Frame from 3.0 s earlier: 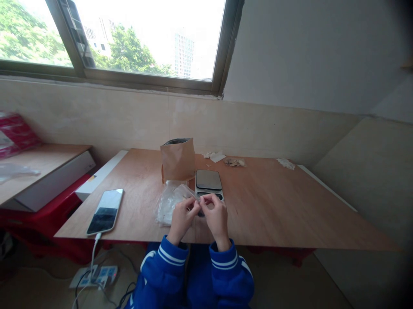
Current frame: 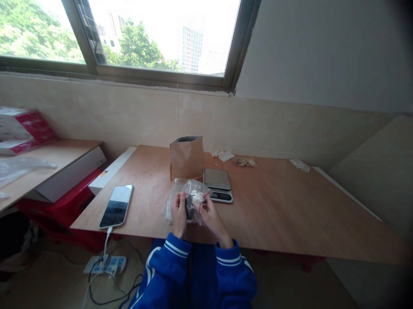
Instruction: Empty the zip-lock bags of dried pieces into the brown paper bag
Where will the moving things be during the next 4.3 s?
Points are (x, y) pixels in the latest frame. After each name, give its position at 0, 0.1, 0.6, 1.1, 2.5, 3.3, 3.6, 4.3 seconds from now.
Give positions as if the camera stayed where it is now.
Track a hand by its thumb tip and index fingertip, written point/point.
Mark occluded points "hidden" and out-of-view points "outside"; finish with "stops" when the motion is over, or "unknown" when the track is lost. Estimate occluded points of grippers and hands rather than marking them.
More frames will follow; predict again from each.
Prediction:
clear zip-lock bag: (194, 201) (194, 201) (187, 198) (187, 194) (185, 192) (185, 192) (185, 192) (183, 198)
handful of pale and dark dried pieces: (197, 198) (197, 199) (207, 196) (214, 195) hidden hidden hidden hidden
left hand: (184, 193)/(188, 197) (186, 193)/(189, 197) (174, 192)/(180, 200) (177, 193)/(187, 196) (177, 195)/(187, 194) (177, 196)/(186, 194) (177, 196)/(185, 194) (180, 198)/(184, 194)
right hand: (195, 203)/(196, 195) (194, 203)/(195, 195) (206, 194)/(204, 191) (217, 190)/(212, 190) (185, 130)/(184, 130) (187, 137)/(186, 140) (183, 162)/(182, 168) (183, 207)/(184, 201)

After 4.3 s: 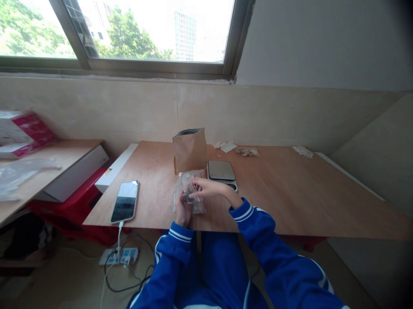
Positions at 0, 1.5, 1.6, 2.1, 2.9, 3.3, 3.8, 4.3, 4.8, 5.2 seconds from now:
clear zip-lock bag: (189, 191) (188, 182) (187, 182) (189, 183) (193, 185) (204, 191) (206, 192) (190, 189) stops
handful of dark dried pieces: (188, 197) (201, 162) (204, 148) (191, 129) hidden hidden hidden hidden hidden hidden
left hand: (186, 191)/(189, 186) (186, 189)/(185, 190) (186, 190)/(187, 190) (186, 190)/(188, 190) (187, 189)/(188, 191) (194, 192)/(194, 190) (198, 190)/(198, 190) (180, 188)/(177, 186) (202, 196)/(202, 185) (199, 197)/(198, 186)
right hand: (190, 199)/(191, 193) (204, 161)/(203, 158) (206, 148)/(206, 145) (188, 131)/(187, 129) (199, 153)/(198, 154) (216, 179)/(211, 181) (212, 184)/(211, 180) (220, 192)/(217, 188) (231, 191)/(225, 186) (233, 190)/(226, 187)

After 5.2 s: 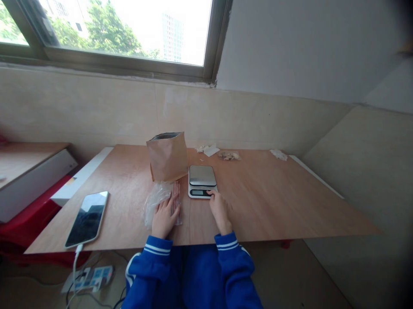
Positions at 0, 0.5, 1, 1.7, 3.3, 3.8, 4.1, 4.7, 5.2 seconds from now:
handful of brown and black dried pieces: hidden hidden hidden hidden hidden hidden hidden (170, 138) (177, 130)
left hand: (178, 205)/(177, 194) (177, 206)/(177, 194) (177, 207)/(176, 197) (173, 135)/(172, 131) unknown
right hand: (213, 196)/(206, 193) (231, 188)/(228, 183) (238, 191)/(236, 187) stops

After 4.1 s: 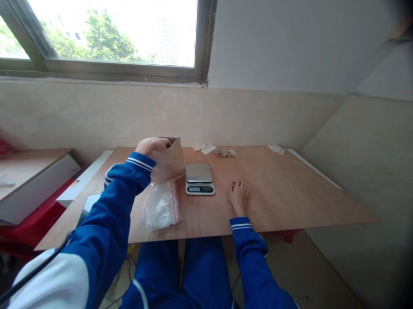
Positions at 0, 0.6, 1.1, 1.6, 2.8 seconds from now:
handful of brown and black dried pieces: hidden (164, 138) (168, 129) (199, 175) (203, 174)
left hand: (168, 155)/(174, 150) (165, 142)/(170, 141) (172, 129)/(172, 123) (196, 172)/(196, 169) (195, 172)/(199, 168)
right hand: (234, 186)/(234, 184) (234, 186)/(234, 184) (233, 185)/(231, 183) (207, 174)/(203, 167) (208, 174)/(207, 175)

